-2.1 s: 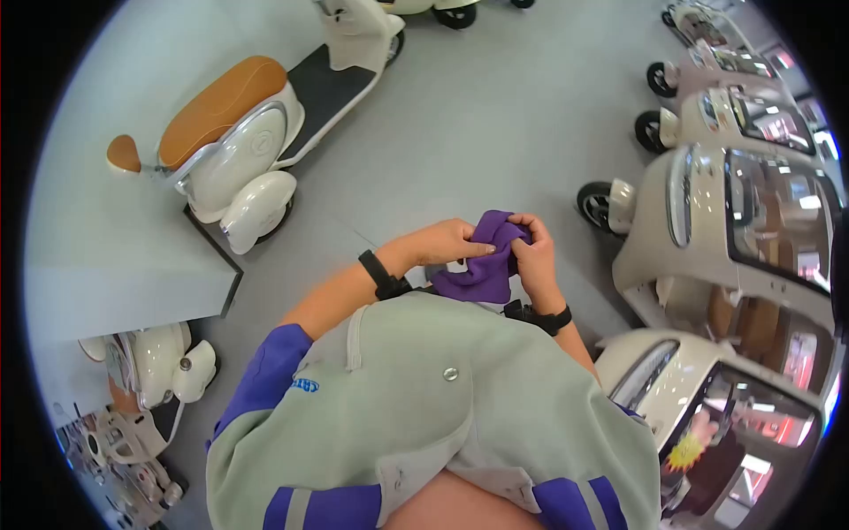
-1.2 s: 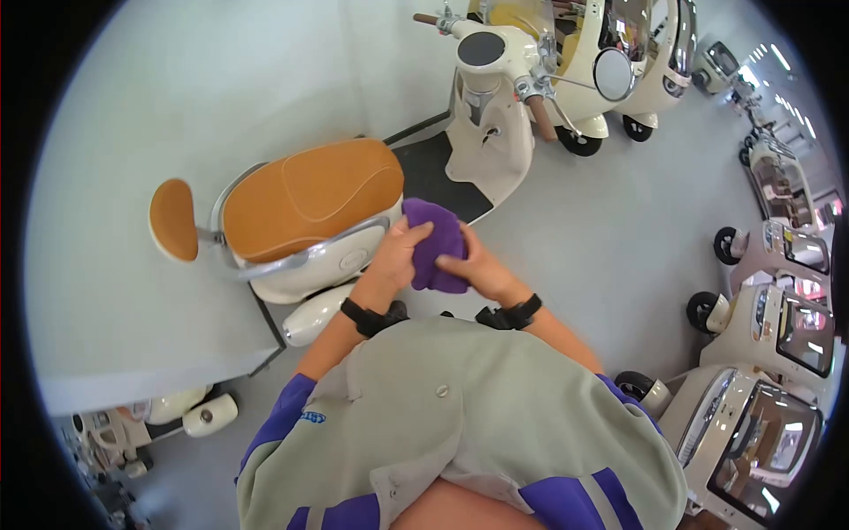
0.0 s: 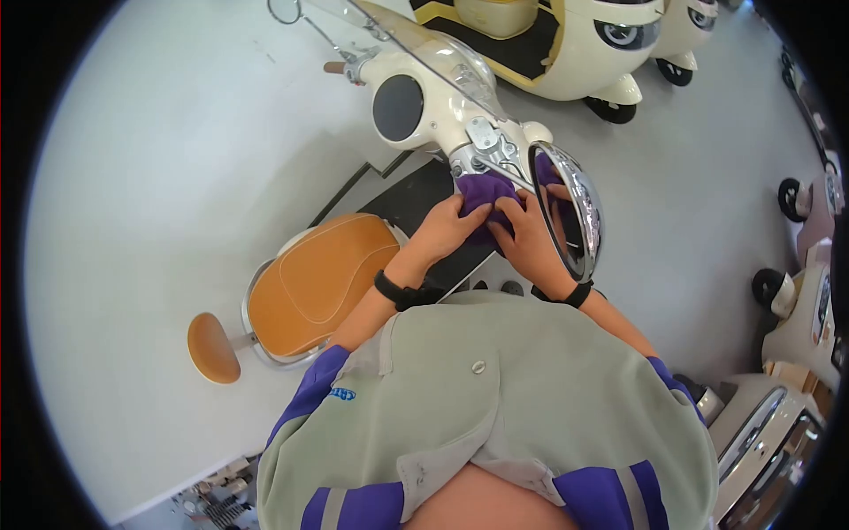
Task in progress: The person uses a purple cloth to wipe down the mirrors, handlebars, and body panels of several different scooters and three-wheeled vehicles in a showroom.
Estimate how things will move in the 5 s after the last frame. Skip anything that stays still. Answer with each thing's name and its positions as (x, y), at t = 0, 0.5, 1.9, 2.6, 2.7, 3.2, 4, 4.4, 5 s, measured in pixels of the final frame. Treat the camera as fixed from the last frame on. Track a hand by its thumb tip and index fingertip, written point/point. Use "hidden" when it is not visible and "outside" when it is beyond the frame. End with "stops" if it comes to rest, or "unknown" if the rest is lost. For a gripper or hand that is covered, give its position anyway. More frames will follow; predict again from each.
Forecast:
purple cloth: (486, 201) (508, 179) (444, 131) (423, 67) (407, 77) (406, 111) (384, 81) (397, 139) (482, 180)
left hand: (490, 210)/(479, 206) (499, 219)/(502, 195) (441, 120)/(447, 101) (408, 47)/(407, 42) (387, 68)/(384, 60) (392, 130)/(389, 104) (365, 91)/(363, 70) (394, 159)/(389, 132) (457, 183)/(462, 160)
right hand: (495, 230)/(497, 208) (533, 189)/(528, 178) (438, 190)/(424, 145) (411, 110)/(403, 75) (401, 119)/(392, 94) (404, 144)/(402, 135) (376, 104)/(374, 98) (406, 175)/(400, 162) (499, 200)/(506, 183)

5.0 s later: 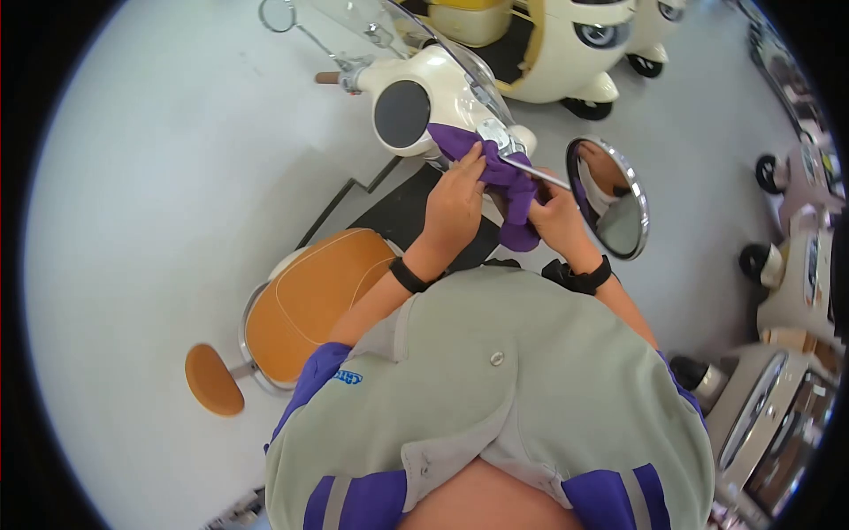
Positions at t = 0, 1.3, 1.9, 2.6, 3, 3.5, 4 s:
purple cloth: (500, 178) (580, 210) (585, 198) (564, 143) (597, 78) outside outside
left hand: (479, 181)/(483, 158) (581, 240)/(579, 214) (589, 211)/(582, 200) (589, 161)/(583, 161) (604, 88)/(594, 82) outside outside
right hand: (517, 196)/(520, 180) (588, 194)/(581, 182) (569, 170)/(559, 171) (542, 125)/(533, 126) (590, 68)/(580, 70) outside outside

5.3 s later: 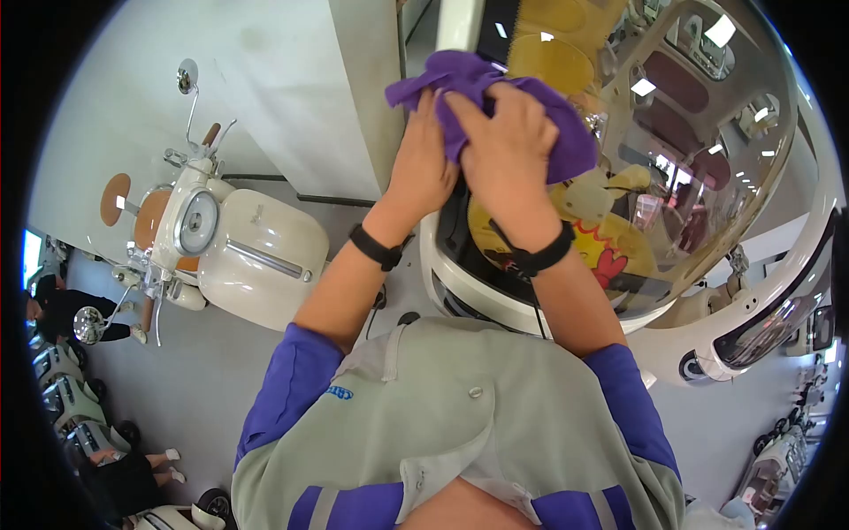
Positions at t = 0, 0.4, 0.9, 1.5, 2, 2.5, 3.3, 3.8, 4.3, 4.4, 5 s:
purple cloth: (483, 103) (452, 127) (451, 137) (457, 111) (458, 83) outside hidden outside hidden hidden outside
left hand: (461, 146)/(446, 95) (444, 164)/(439, 117) (450, 173)/(444, 124) (452, 146)/(454, 106) (452, 121)/(462, 82) (462, 29)/outside outside outside unknown
right hand: (472, 130)/(456, 99) (436, 158)/(422, 123) (440, 162)/(418, 129) (455, 143)/(431, 101) (447, 118)/(422, 74) (453, 40)/outside outside outside unknown

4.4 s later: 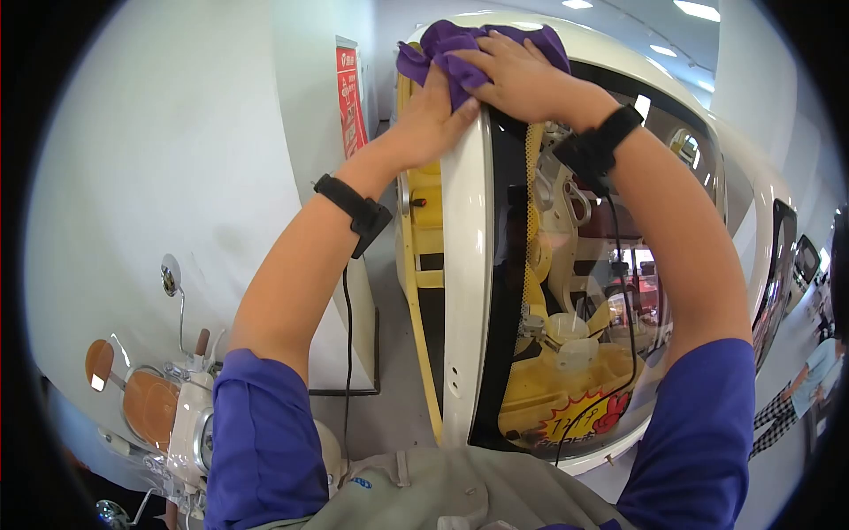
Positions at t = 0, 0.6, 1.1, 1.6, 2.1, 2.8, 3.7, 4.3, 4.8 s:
purple cloth: (468, 56) (464, 237) (461, 344) (456, 396) (399, 392) (282, 335) (165, 397) (174, 464) (170, 515)
left hand: (477, 109)/(456, 57) (459, 316)/(445, 265) (442, 372)/(440, 351) (453, 434)/(445, 411) (382, 423)/(384, 407) (264, 339)/(263, 330) (165, 419)/(160, 405) (187, 492)/(180, 478) outside/(169, 524)
right hand: (472, 85)/(456, 54) (479, 302)/(444, 259) (455, 382)/(441, 354) (458, 425)/(442, 407) (409, 411)/(398, 392) (284, 335)/(282, 326) (182, 419)/(166, 396) (192, 485)/(177, 468) (180, 525)/(170, 514)

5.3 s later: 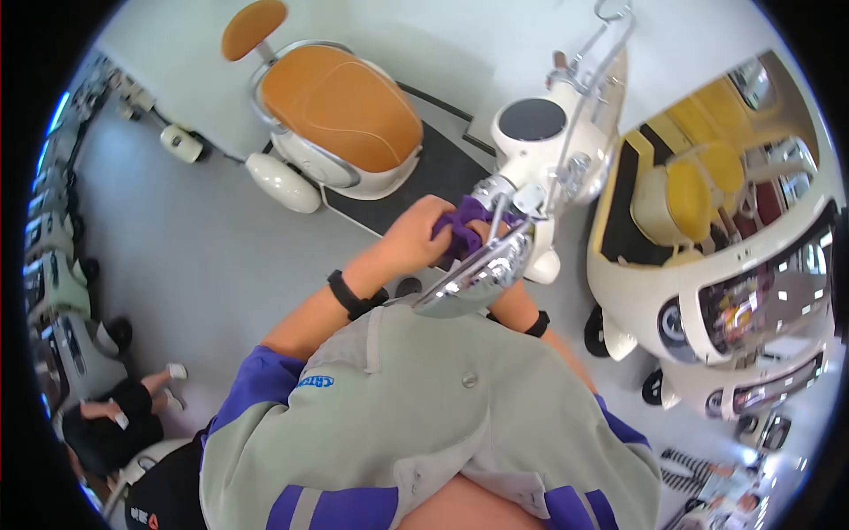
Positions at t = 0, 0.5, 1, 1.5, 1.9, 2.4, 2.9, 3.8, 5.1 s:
purple cloth: (467, 224) (420, 221) (210, 121) (156, 99) (128, 106) (111, 102) (104, 90) (100, 86) (114, 60)
left hand: (448, 230)/(452, 213) (396, 225)/(411, 214) (189, 139)/(196, 108) (148, 112)/(151, 98) (126, 115)/(127, 111) (106, 110)/(108, 103) (98, 99)/(100, 97) (98, 94)/(99, 89) (112, 67)/(114, 67)
right hand: (464, 258)/(471, 228) (402, 236)/(408, 216) (220, 127)/(223, 111) (156, 102)/(158, 93) (127, 108)/(128, 100) (111, 104)/(113, 99) (106, 91)/(107, 88) (99, 88)/(100, 84) (114, 57)/(113, 56)

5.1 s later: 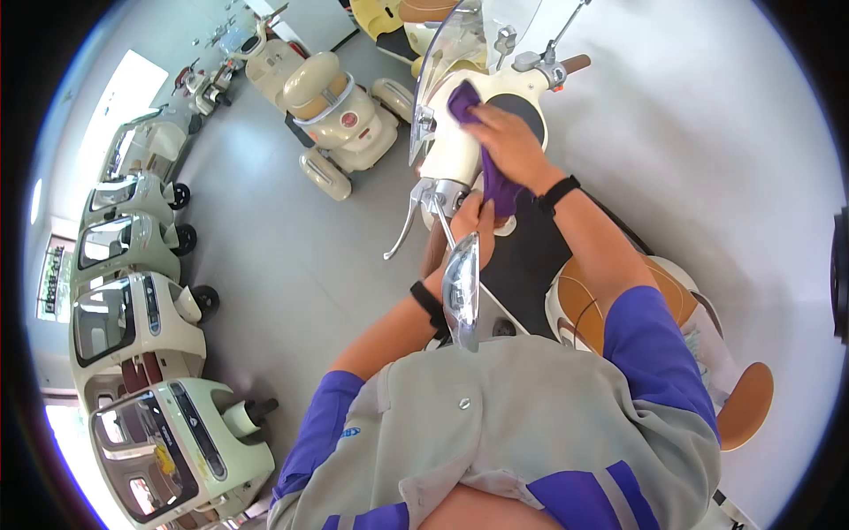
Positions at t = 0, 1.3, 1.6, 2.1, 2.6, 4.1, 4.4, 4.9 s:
purple cloth: (491, 162) (504, 166) (447, 281) (400, 236) (350, 109) (440, 75) (436, 72) (432, 82)
left hand: (491, 203)/(494, 202) (487, 230)/(489, 220) (402, 252)/(404, 244) (379, 239)/(383, 235) (320, 91)/(326, 83) (442, 91)/(453, 64) (440, 89)/(455, 62) (430, 110)/(443, 93)
right hand: (484, 138)/(470, 126) (511, 145)/(515, 131) (465, 267)/(466, 249) (390, 247)/(389, 227) (356, 140)/(354, 123) (418, 89)/(422, 76) (411, 90)/(421, 76) (398, 116)/(407, 100)

